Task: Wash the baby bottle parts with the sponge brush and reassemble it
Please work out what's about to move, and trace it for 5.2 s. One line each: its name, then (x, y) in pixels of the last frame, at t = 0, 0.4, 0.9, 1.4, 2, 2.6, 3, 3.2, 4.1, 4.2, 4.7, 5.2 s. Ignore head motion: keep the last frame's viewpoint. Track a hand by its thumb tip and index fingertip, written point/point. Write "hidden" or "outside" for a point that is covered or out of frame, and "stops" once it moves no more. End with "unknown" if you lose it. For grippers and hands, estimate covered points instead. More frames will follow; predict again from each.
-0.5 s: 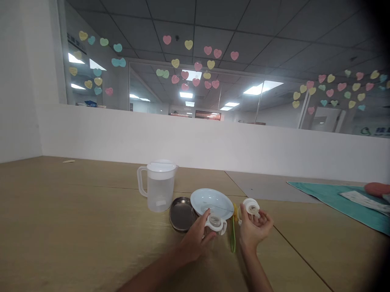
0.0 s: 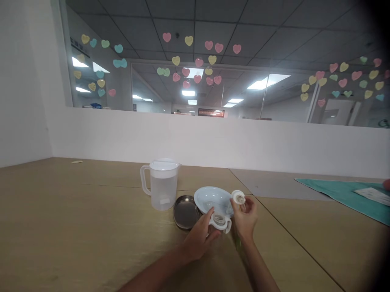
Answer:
white bottle collar ring: (238, 198) (238, 200) (238, 202) (227, 205) (214, 199) (223, 193) (226, 193) (227, 194) (227, 192) (226, 194) (226, 200) (222, 209)
left hand: (219, 233)/(215, 209) (218, 233)/(215, 209) (217, 232)/(214, 209) (218, 234)/(218, 212) (206, 203)/(213, 210) (209, 211)/(213, 210) (214, 221)/(220, 213) (212, 216)/(215, 210) (209, 210)/(212, 204) (207, 208)/(210, 202) (169, 190)/(147, 186) (170, 191)/(151, 183)

